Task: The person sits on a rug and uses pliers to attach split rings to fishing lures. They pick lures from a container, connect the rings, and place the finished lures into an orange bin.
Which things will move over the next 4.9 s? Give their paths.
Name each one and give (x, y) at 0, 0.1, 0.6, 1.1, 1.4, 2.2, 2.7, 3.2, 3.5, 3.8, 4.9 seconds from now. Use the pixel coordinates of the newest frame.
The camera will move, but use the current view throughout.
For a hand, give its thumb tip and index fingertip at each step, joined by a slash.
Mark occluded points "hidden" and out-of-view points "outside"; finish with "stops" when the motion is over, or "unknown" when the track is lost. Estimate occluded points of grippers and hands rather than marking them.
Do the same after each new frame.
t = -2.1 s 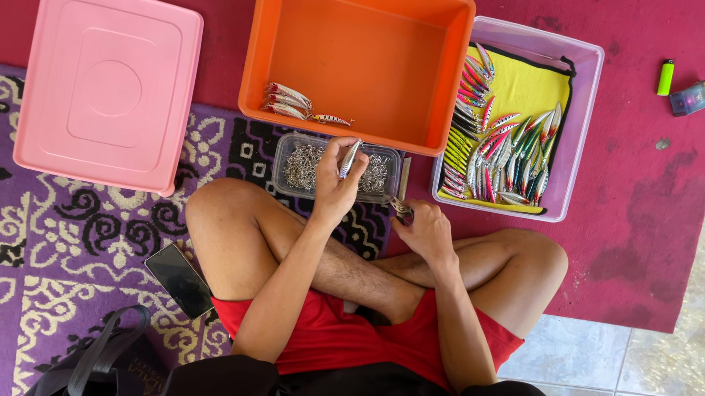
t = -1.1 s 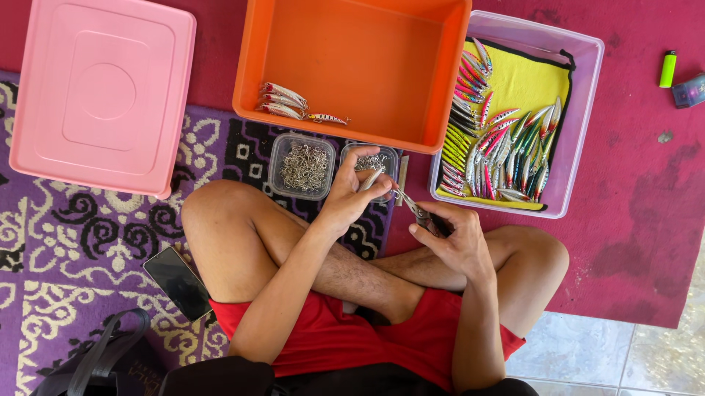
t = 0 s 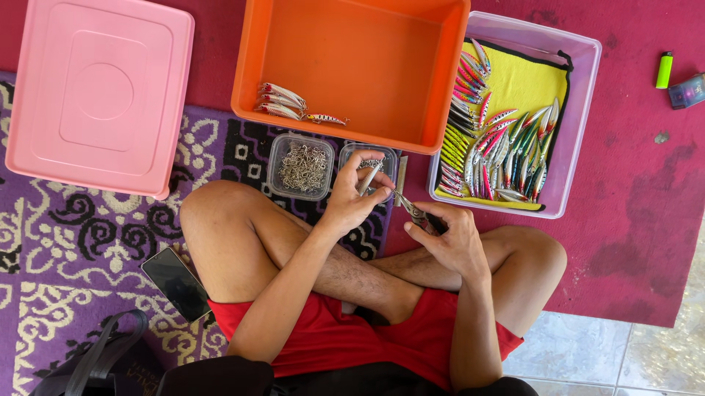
silver-white fishing lure: (369, 178) (370, 179) (375, 183) (375, 183) (382, 186) (389, 194) (390, 193) (389, 197) (372, 179) stops
black-handled pliers: (419, 216) (419, 215) (420, 214) (431, 195) (429, 197) (430, 203) (430, 202) (430, 205) (412, 217) (395, 214) (395, 220)
small metal hook with split ring: (395, 191) (395, 191) (395, 194) (401, 193) (407, 194) (407, 206) (407, 205) (407, 209) (394, 184) (390, 190) (395, 194)
left hand: (390, 191)/(384, 156) (390, 193)/(384, 156) (395, 199)/(387, 160) (396, 195)/(385, 164) (400, 196)/(391, 169) (405, 205)/(398, 178) (405, 206)/(400, 177) (407, 210)/(402, 177) (390, 185)/(385, 160) (388, 187)/(382, 159) (392, 193)/(389, 159)
right hand: (409, 226)/(414, 205) (410, 225)/(414, 204) (411, 227)/(415, 205) (422, 199)/(416, 189) (407, 198)/(414, 187) (411, 206)/(414, 194) (409, 204)/(414, 192) (409, 209)/(413, 197) (411, 217)/(391, 225) (393, 216)/(373, 228) (397, 219)/(376, 233)

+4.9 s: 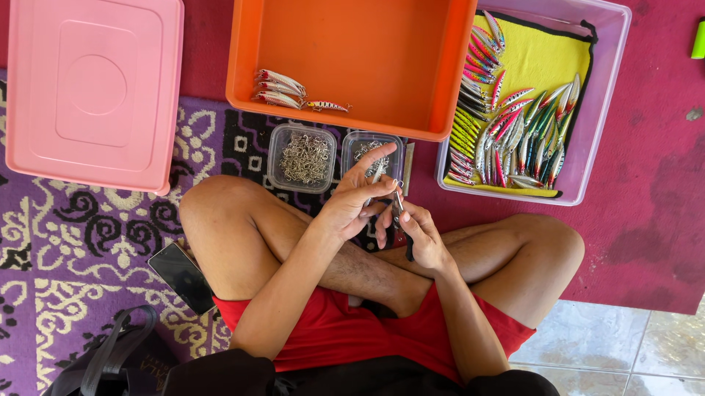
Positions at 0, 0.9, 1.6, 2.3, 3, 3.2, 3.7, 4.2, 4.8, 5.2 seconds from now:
silver-white fishing lure: (377, 173) (374, 170) (373, 169) (368, 168) (388, 185) (387, 187) (384, 168) (384, 187) (378, 157) (387, 159)
black-handled pliers: (400, 212) (399, 205) (397, 205) (404, 202) (424, 199) (422, 199) (419, 200) (418, 202) (415, 201) (407, 200)
small metal hook with split ring: (399, 185) (399, 178) (396, 179) (405, 174) (430, 161) (429, 162) (424, 163) (423, 164) (419, 166) (404, 174)
left hand: (396, 185)/(392, 147) (396, 180)/(387, 140) (393, 177)/(381, 145) (378, 158)/(378, 151) (379, 190)/(399, 175) (383, 202)/(402, 177) (381, 177)/(394, 164) (402, 204)/(404, 185) (380, 177)/(386, 150) (388, 176)/(392, 163)
right hand: (402, 212)/(380, 227) (402, 206)/(381, 221) (398, 204)/(380, 215) (409, 195)/(388, 210) (434, 183)/(413, 198) (433, 184)/(412, 198) (427, 185)/(407, 200) (427, 186)/(406, 201) (422, 187)/(401, 203) (410, 195)/(393, 213)

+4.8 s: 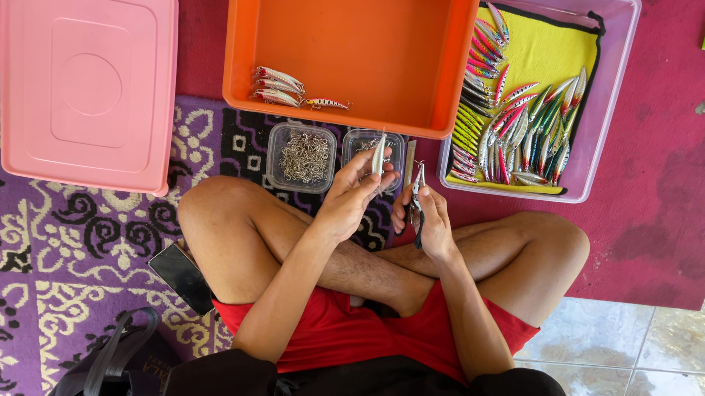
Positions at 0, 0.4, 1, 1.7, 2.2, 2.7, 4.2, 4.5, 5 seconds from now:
silver-white fishing lure: (379, 155) (388, 158) (396, 167) (394, 166) (398, 168) (395, 167) (388, 167) stops
black-handled pliers: (416, 200) (409, 199) (404, 203) (405, 200) (405, 198) (403, 198) (402, 201) stops
small metal hook with split ring: (421, 164) (405, 172) hidden hidden hidden hidden hidden hidden hidden
left hand: (381, 176)/(387, 148) (389, 175)/(393, 162) (398, 194)/(402, 172) (396, 189)/(397, 174) (400, 190)/(402, 172) (398, 194)/(401, 174) stops
right hand: (424, 185)/(402, 202) (411, 194)/(394, 212) (407, 198)/(389, 218) (407, 197)/(400, 225) (406, 202)/(404, 222) (406, 200)/(400, 224) (406, 210)/(407, 177) (403, 212)/(402, 185) (401, 213)/(402, 183)

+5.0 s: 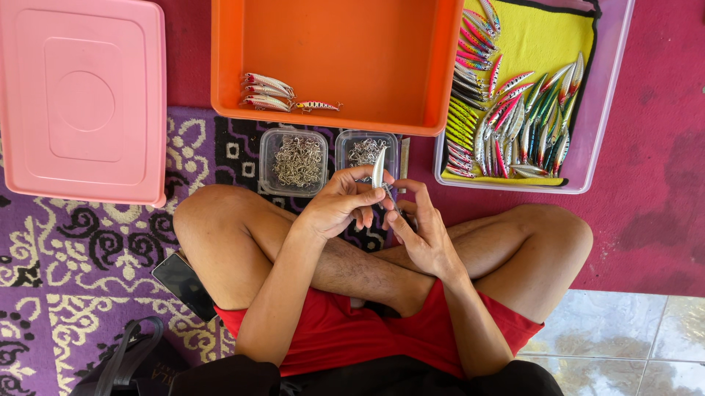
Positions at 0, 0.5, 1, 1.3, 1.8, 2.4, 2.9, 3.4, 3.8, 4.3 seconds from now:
left hand: (384, 194)/(392, 180) (386, 194)/(392, 177) (386, 193)/(385, 176) (382, 188)/(382, 172) (383, 187)/(380, 157) (385, 190)/(382, 166) (379, 187)/(377, 164) (380, 185)/(378, 162) stops
right hand: (393, 214)/(392, 185) (391, 213)/(388, 177) (394, 208)/(392, 199) (396, 200)/(382, 216) (401, 199)/(384, 217) (402, 197)/(391, 220) (387, 199)/(389, 215) (402, 193)/(393, 216) (394, 194)/(382, 213) (394, 191)/(382, 211)

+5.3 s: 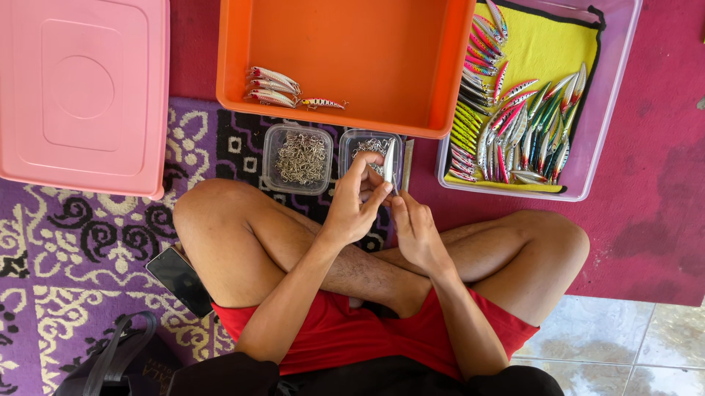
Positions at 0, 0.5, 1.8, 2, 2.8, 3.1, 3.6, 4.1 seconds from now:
black-handled pliers: (397, 192) (404, 209) (397, 190) (398, 206) (397, 196) (408, 209) stops
right hand: (398, 196)/(395, 218) (408, 192)/(396, 215) (398, 194)/(397, 217) (403, 191)/(390, 214) (402, 187)/(396, 213) (411, 189)/(401, 211) (421, 189)/(402, 211) (409, 216)/(391, 212)

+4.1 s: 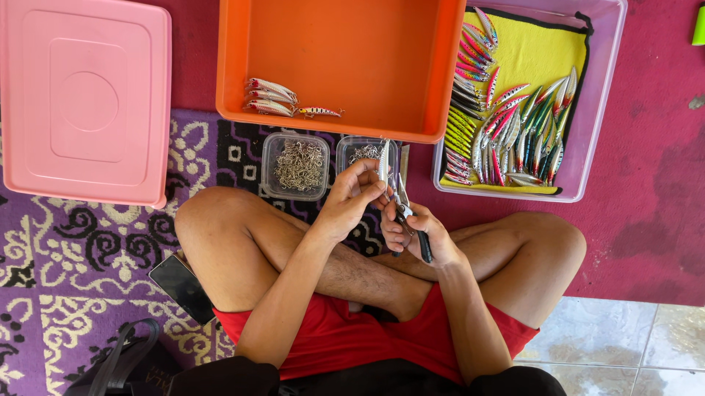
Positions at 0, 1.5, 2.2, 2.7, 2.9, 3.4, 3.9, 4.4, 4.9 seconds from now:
black-handled pliers: (403, 210) (406, 212) (398, 211) (395, 213) (395, 214) (402, 213) (402, 212) (395, 199) (403, 210)
right hand: (406, 218)/(388, 215) (410, 202)/(403, 218) (394, 201)/(387, 214) (390, 198)/(383, 215) (389, 199)/(384, 218) (402, 197)/(395, 215) (401, 195)/(392, 214) (390, 194)/(389, 215) (403, 192)/(397, 213)

